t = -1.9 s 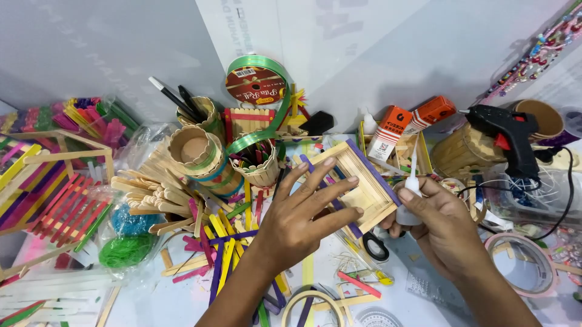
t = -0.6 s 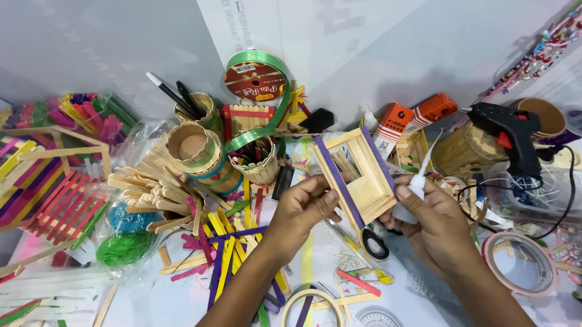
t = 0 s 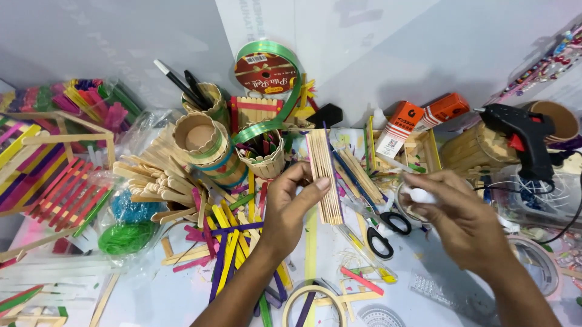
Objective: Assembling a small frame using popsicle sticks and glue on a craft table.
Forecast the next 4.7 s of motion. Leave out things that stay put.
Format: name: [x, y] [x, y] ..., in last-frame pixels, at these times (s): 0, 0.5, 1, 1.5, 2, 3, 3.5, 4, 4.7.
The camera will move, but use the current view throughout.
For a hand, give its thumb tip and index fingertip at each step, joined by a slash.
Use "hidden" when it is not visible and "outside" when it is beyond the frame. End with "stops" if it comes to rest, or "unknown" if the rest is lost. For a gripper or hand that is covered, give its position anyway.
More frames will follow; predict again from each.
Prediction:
popsicle stick frame with purple and pink trim: [324, 177] [320, 176] [323, 177] [323, 178] [323, 179] [322, 177] [333, 174] [343, 182] [343, 182]
small white glue bottle: [421, 195] [425, 212] [413, 216] [412, 216] [411, 216] [415, 213] [403, 213] [412, 225] [413, 224]
left hand: [325, 182]/[328, 187] [322, 179]/[304, 194] [324, 180]/[309, 194] [325, 181]/[311, 195] [325, 181]/[311, 193] [324, 179]/[308, 193] [338, 180]/[337, 182] [354, 190]/[352, 182] [355, 192]/[353, 183]
right hand: [419, 211]/[406, 178] [427, 219]/[422, 198] [418, 222]/[413, 205] [419, 222]/[410, 203] [418, 221]/[410, 204] [418, 220]/[414, 200] [378, 215]/[380, 207] [369, 220]/[381, 207] [372, 220]/[385, 207]

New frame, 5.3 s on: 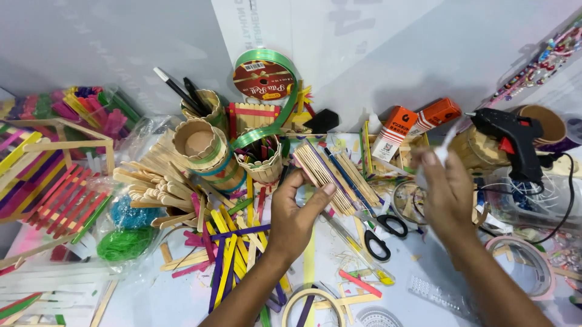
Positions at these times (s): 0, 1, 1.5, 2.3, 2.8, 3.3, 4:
popsicle stick frame with purple and pink trim: [324, 180] [322, 181] [337, 176] [310, 152] [277, 143] [261, 142] [257, 142]
small white glue bottle: [432, 165] [413, 161] stops
black-handled scissors: [370, 224] [370, 224] [370, 224] [370, 224] [369, 224] [374, 223] [363, 214]
left hand: [330, 187]/[332, 173] [322, 197]/[331, 182] [342, 213]/[340, 195] [324, 183]/[325, 174] [290, 175]/[289, 176] [280, 177]/[280, 159] [281, 176]/[279, 178]
right hand: [430, 158]/[413, 154] [429, 149]/[456, 127] [359, 196]/[367, 198] [370, 185]/[357, 176] [388, 244]/[376, 219] [396, 236]/[382, 216] [378, 237]/[359, 202]

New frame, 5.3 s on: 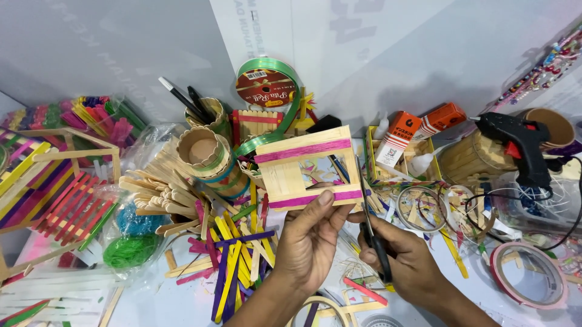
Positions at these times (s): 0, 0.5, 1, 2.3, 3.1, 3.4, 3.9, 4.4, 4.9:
popsicle stick frame with purple and pink trim: [308, 169] [308, 169] [308, 168] [372, 221] [366, 214] [359, 205] [241, 133] [232, 138] [224, 137]
purple popsicle stick: [245, 239] [245, 239] [245, 239] [245, 239] [245, 239] [245, 239] [245, 239] [235, 232] [258, 215]
left hand: [328, 198]/[326, 191] [328, 198]/[331, 191] [326, 197]/[319, 177] [341, 206]/[363, 204] [342, 200]/[336, 179] [340, 201]/[340, 172] [228, 159]/[212, 126] [218, 162]/[205, 132] [208, 161]/[200, 134]
right hand: [361, 253]/[349, 217] [357, 253]/[349, 217] [365, 246]/[355, 211] [393, 219]/[373, 200] [383, 223]/[372, 203] [377, 217]/[370, 211] [295, 240]/[290, 231] [272, 229]/[268, 228] [294, 229]/[288, 229]

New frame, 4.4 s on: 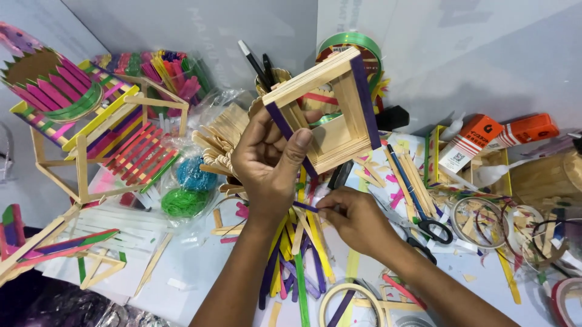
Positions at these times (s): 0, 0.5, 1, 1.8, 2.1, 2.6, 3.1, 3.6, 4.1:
popsicle stick frame with purple and pink trim: [324, 112] [317, 110] [313, 110] [308, 110] [311, 112] [379, 159] [439, 207] [434, 209] [342, 110]
yellow popsicle stick: hidden hidden hidden [314, 215] [348, 225] [413, 215] [444, 175] [441, 177] [391, 221]
purple popsicle stick: [304, 206] [319, 195] [335, 194] stops
left hand: [308, 133]/[295, 101] [300, 130]/[291, 103] [297, 131]/[287, 103] [291, 132]/[280, 100] [295, 132]/[283, 102] [360, 163]/[356, 126] [423, 202]/[417, 147] [419, 203]/[414, 149] [322, 129]/[278, 72]
right hand: [320, 212]/[316, 211] [342, 216]/[336, 216] [319, 231]/[327, 235] [323, 232]/[328, 236] [349, 230]/[352, 232] [446, 222]/[433, 216] [475, 183]/[492, 178] [472, 183]/[485, 181] [408, 219]/[404, 214]

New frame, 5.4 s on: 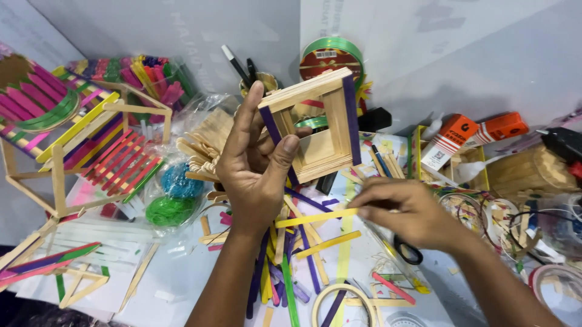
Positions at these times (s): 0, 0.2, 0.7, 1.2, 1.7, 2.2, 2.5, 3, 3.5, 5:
popsicle stick frame with purple and pink trim: [312, 125] [317, 130] [407, 193] [390, 201] [387, 201] [387, 200] [385, 200] [395, 203] [406, 188] [409, 189]
yellow popsicle stick: [318, 217] [359, 207] [405, 169] [397, 171] [394, 170] [393, 173] [390, 174] [405, 179] [417, 188] [420, 180]
left hand: [293, 138]/[256, 89] [297, 139]/[262, 91] [381, 188]/[370, 139] [357, 172]/[358, 150] [356, 168]/[357, 144] [354, 173]/[354, 148] [349, 172]/[351, 152] [358, 175]/[368, 154] [362, 182]/[370, 164] [371, 182]/[362, 174]
right hand: [359, 213]/[348, 211] [406, 205]/[396, 202] [462, 175]/[459, 175] [443, 176]/[439, 181] [437, 181]/[433, 170] [437, 186]/[435, 170] [437, 182]/[432, 160] [435, 187]/[434, 171] [440, 199]/[445, 181] [442, 187]/[453, 170]

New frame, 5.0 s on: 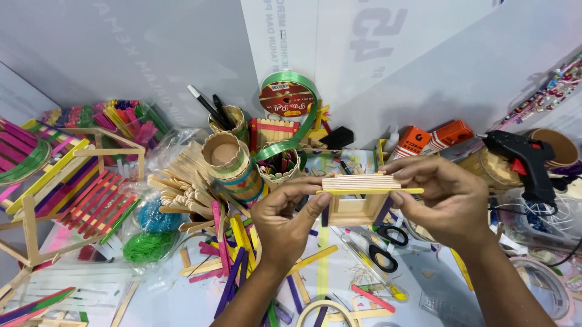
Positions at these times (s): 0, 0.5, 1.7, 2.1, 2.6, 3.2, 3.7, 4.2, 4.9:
popsicle stick frame with purple and pink trim: [358, 200] [354, 218] [332, 252] stops
black-handled scissors: [374, 238] [374, 238] [380, 237] [376, 238] [375, 227] [373, 229] [368, 229] stops
yellow popsicle stick: [370, 191] [362, 182] [318, 205] [327, 193] [329, 193] [338, 201] [343, 206] stops
left hand: [327, 197]/[318, 191] [333, 191]/[318, 171] [329, 193]/[337, 179] [329, 195]/[341, 199] [328, 198]/[335, 197] [340, 206]/[344, 208] [345, 212]/[347, 214] stops
right hand: [392, 195]/[398, 179] [383, 186]/[387, 187] [382, 248]/[373, 230] [383, 259]/[373, 233] [393, 247]/[381, 222] [373, 258]/[367, 221] stops

